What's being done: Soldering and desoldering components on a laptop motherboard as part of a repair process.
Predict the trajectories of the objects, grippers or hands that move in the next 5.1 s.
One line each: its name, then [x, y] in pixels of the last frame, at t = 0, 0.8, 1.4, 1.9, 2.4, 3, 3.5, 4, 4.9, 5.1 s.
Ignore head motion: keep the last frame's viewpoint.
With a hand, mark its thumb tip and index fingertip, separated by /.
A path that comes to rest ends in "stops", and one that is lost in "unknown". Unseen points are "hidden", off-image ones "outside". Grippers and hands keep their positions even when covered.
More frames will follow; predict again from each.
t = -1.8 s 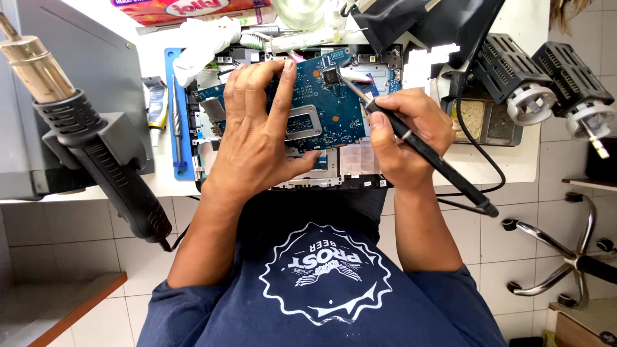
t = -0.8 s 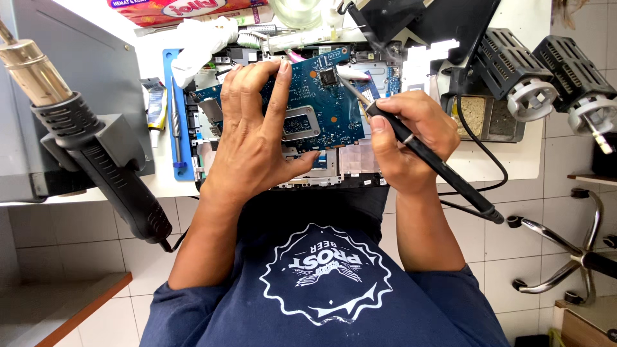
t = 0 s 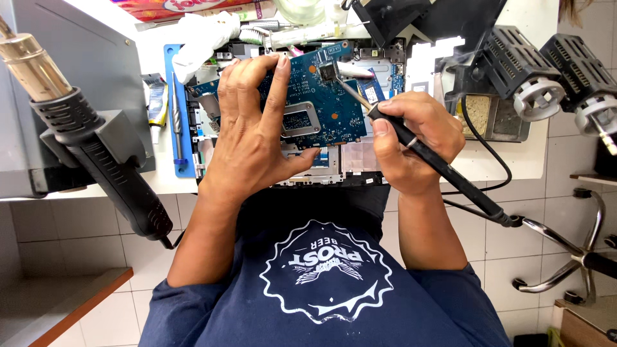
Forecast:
black soldering iron: [424, 152] [421, 149] [420, 146] [422, 148] [424, 150] [428, 157] [423, 148] [424, 151] [427, 138] [431, 142]
right hand: [380, 122]/[383, 112] [376, 115]/[380, 107] [376, 113]/[380, 104] [381, 114]/[383, 104] [380, 115]/[381, 107] [383, 123]/[386, 116] [381, 112]/[382, 102] [381, 117]/[384, 107] [385, 112]/[383, 103] [393, 112]/[396, 100]

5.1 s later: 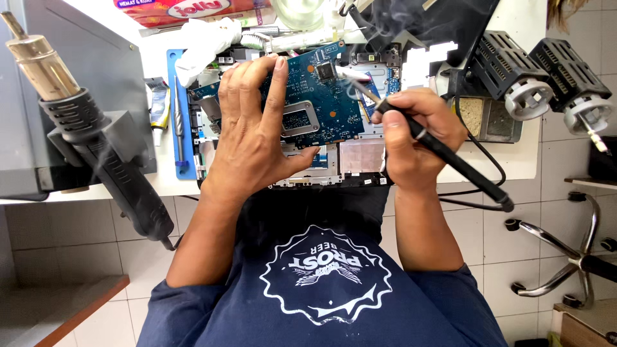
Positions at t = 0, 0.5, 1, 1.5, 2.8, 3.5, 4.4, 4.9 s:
blue laptop motherboard: [291, 100] [290, 100] [289, 101] [290, 101] [291, 101] [300, 96] [285, 86] [299, 84]
black soldering iron: [427, 141] [419, 141] [426, 136] [422, 134] [386, 153] [409, 150] [394, 127] [417, 112]
left hand: [317, 143]/[283, 65] [318, 144]/[281, 63] [316, 145]/[282, 64] [316, 145]/[282, 66] [314, 143]/[283, 65] [321, 144]/[278, 56] [331, 117]/[240, 29] [296, 94]/[255, 35]
right hand: [390, 112]/[392, 101] [377, 110]/[379, 102] [386, 107]/[385, 98] [379, 105]/[380, 97] [353, 118]/[357, 109] [380, 105]/[385, 97] [372, 109]/[387, 87] [398, 83]/[407, 59]

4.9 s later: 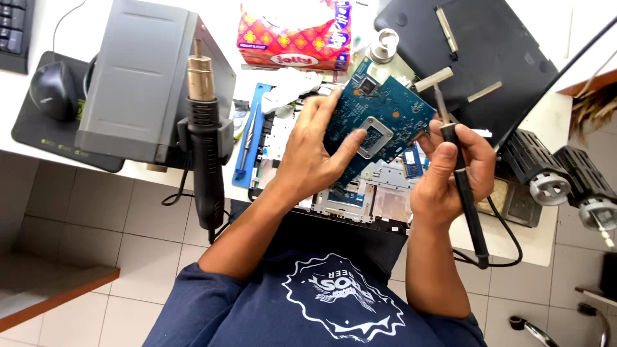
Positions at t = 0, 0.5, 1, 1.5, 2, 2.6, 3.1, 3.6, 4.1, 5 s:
blue laptop motherboard: [366, 130] [364, 127] [350, 110] [353, 122] [353, 132] [353, 136] [351, 134] [354, 137] [358, 134] [362, 134]
black soldering iron: [460, 173] [467, 163] [435, 158] [422, 161] [405, 165] [394, 170] [390, 167] [391, 168] [394, 172] [398, 172]
left hand: [363, 137]/[342, 87] [325, 102]/[340, 98] [299, 94]/[315, 96] [304, 110]/[321, 104] [315, 122]/[328, 116] [324, 126]/[338, 118] [323, 125]/[336, 117] [323, 129]/[336, 120] [324, 126]/[337, 117] [330, 125]/[341, 114]
right hand: [449, 147]/[458, 131] [458, 134]/[464, 115] [412, 130]/[422, 111] [387, 131]/[398, 119] [373, 132]/[382, 124] [363, 137]/[371, 127] [359, 134]/[368, 124] [358, 139]/[370, 126] [363, 139]/[374, 127] [367, 139]/[378, 128]

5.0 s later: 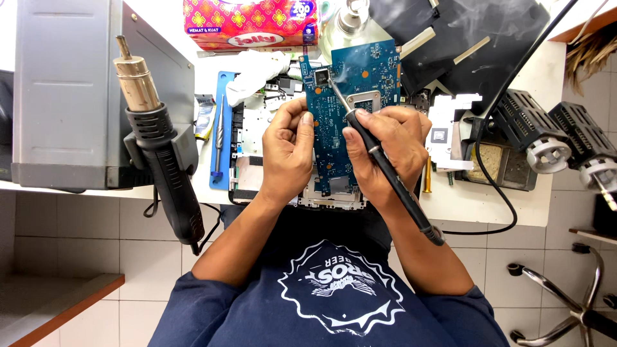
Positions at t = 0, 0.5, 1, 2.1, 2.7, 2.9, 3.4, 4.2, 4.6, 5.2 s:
black soldering iron: [383, 162] [382, 158] [383, 163] [385, 165] [399, 161] [392, 162] [389, 161] [392, 168] [387, 167] [379, 177]
right hand: [346, 130]/[356, 115] [345, 128]/[354, 112] [346, 134]/[354, 116] [347, 136]/[356, 120] [363, 135]/[369, 120] [357, 133]/[365, 118] [353, 134]/[360, 118] [357, 136]/[362, 124] [351, 135]/[357, 121] [345, 141]/[354, 130]

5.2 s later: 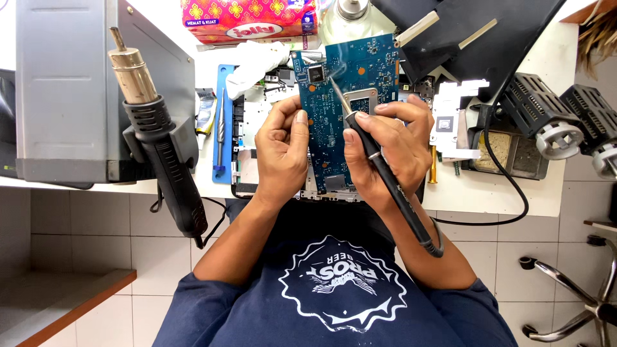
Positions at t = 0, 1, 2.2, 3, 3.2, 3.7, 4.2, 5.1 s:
blue laptop motherboard: [338, 116] [338, 115] [336, 115] [338, 117] [339, 117] [336, 116] [342, 124] [330, 129]
black soldering iron: [381, 167] [388, 158] [387, 155] [385, 158] [393, 166] [395, 160] [422, 136] [423, 107]
left hand: [300, 114]/[310, 99] [300, 112]/[309, 96] [299, 113]/[308, 98] [302, 114]/[312, 100] [300, 116]/[309, 102] [297, 114]/[307, 101] [300, 115]/[310, 103] [297, 104]/[299, 92]
right hand: [345, 131]/[354, 119] [347, 126]/[355, 113] [350, 124]/[356, 111] [350, 124]/[356, 113] [355, 129]/[363, 118] [358, 127]/[365, 116] [391, 109]/[388, 101] [389, 79]/[386, 66]

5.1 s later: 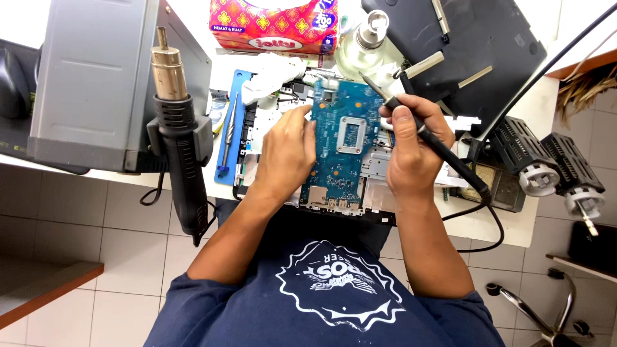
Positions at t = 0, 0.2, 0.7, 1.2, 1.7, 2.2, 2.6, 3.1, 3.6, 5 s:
black soldering iron: [427, 138] [429, 142] [433, 140] [425, 155] [408, 155] [415, 174] [375, 187] [409, 156] [419, 162] [437, 155]
crumpled white tissue: [271, 76] [271, 76] [290, 75] [313, 101] [331, 122] [324, 117] [325, 125] [328, 122] [309, 112] [309, 111]
left hand: [309, 119]/[311, 107] [288, 93]/[285, 79] [281, 90]/[278, 83] [312, 108]/[307, 104] [326, 111]/[329, 100] [316, 102]/[318, 93] [321, 106]/[322, 100] [318, 105]/[322, 99] [297, 95]/[302, 88] [296, 95]/[300, 89]
right hand: [400, 109]/[398, 97] [403, 116]/[400, 103] [410, 116]/[407, 103] [399, 133]/[397, 119] [382, 136]/[380, 124] [382, 150]/[386, 141] [346, 158]/[347, 151] [383, 139]/[379, 129] [394, 143]/[393, 134] [425, 137]/[413, 128]

